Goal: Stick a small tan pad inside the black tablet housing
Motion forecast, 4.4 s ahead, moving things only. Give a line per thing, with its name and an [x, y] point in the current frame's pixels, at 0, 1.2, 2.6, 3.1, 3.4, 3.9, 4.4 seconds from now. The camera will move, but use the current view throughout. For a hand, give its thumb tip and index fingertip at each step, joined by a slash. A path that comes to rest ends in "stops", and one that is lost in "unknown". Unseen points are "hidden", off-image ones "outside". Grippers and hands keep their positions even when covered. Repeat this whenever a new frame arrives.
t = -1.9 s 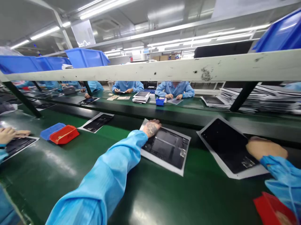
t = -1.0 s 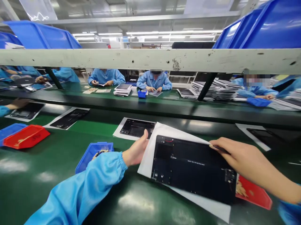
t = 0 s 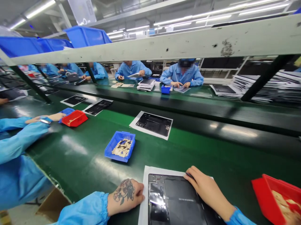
small tan adhesive pad: hidden hidden [247, 210] outside outside outside outside
left hand: [142, 197]/[137, 200] [126, 146]/[123, 146] [253, 211]/[242, 205] outside outside outside/[291, 212] outside
right hand: [187, 174]/[188, 179] [192, 180]/[193, 186] [251, 211]/[253, 224] outside outside outside outside

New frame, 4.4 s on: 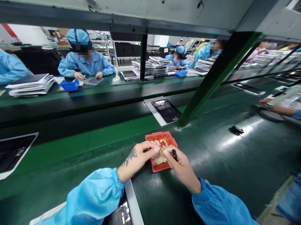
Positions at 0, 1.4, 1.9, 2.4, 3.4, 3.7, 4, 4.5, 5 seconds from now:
small tan adhesive pad: [161, 151] [115, 170] [84, 187] [37, 213] outside hidden hidden hidden [48, 213]
black tweezers: [174, 155] [169, 156] [137, 184] outside [77, 190] [85, 182] [63, 188] [67, 185] [69, 187]
left hand: [159, 149]/[161, 152] [111, 165]/[113, 154] unknown
right hand: [165, 151]/[165, 159] [169, 154]/[163, 150] [152, 163]/[129, 175] outside unknown

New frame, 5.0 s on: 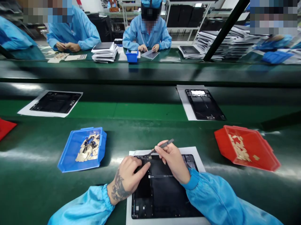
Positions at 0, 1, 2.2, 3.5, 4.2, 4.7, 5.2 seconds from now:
left hand: [142, 167]/[148, 163] [143, 170]/[148, 165] [142, 170]/[145, 167] [142, 166]/[143, 157] [144, 171]/[146, 161] stops
right hand: [156, 145]/[158, 146] [153, 151]/[155, 150] [151, 152]/[153, 151] [154, 152]/[155, 154] [156, 152]/[157, 153] [155, 151]/[156, 152] [155, 149]/[156, 150]

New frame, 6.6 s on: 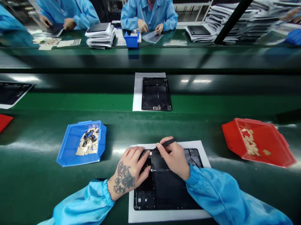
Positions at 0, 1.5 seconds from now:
black tweezers: [164, 144] [154, 155]
right hand: [158, 144]/[160, 145] [152, 156]/[148, 156]

